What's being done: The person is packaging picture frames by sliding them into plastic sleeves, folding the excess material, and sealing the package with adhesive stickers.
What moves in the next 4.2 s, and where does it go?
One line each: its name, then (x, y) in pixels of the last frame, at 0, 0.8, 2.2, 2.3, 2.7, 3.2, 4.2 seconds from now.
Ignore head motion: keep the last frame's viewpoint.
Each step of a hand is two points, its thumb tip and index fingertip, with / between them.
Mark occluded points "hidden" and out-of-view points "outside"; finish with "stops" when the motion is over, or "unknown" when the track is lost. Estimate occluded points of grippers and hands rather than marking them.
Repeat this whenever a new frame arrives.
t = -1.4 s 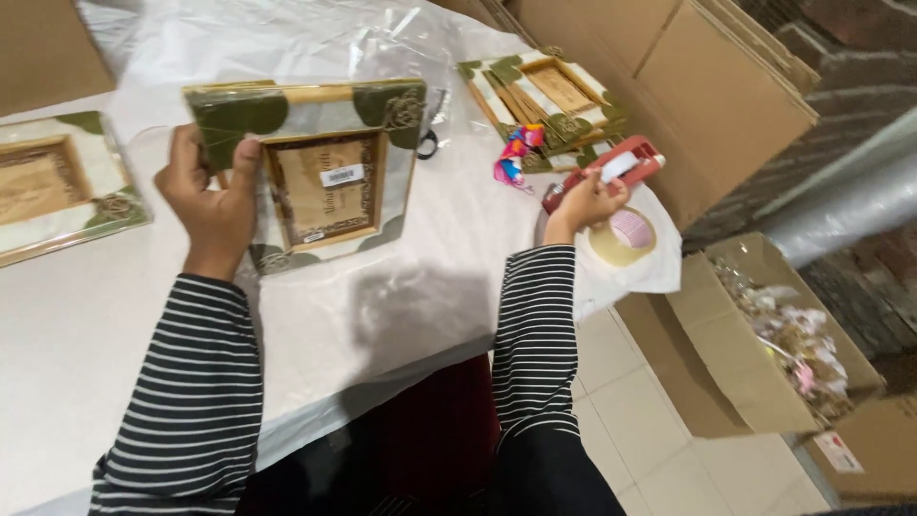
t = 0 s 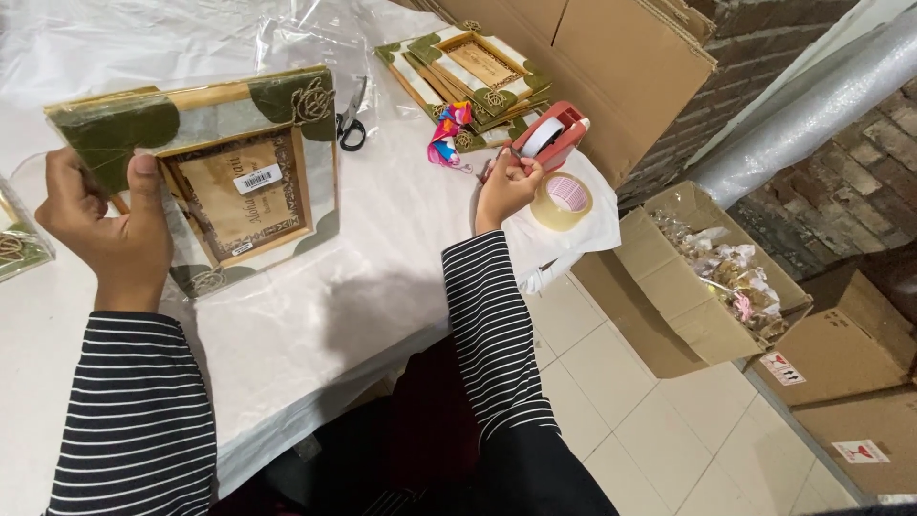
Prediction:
left hand: (139, 150)/(115, 168) (139, 144)/(117, 162) (139, 145)/(107, 187) (138, 143)/(115, 176) (136, 144)/(119, 164) (144, 142)/(125, 151) (142, 144)/(117, 153)
right hand: (508, 150)/(521, 160) (508, 155)/(517, 168) (506, 153)/(495, 166) stops

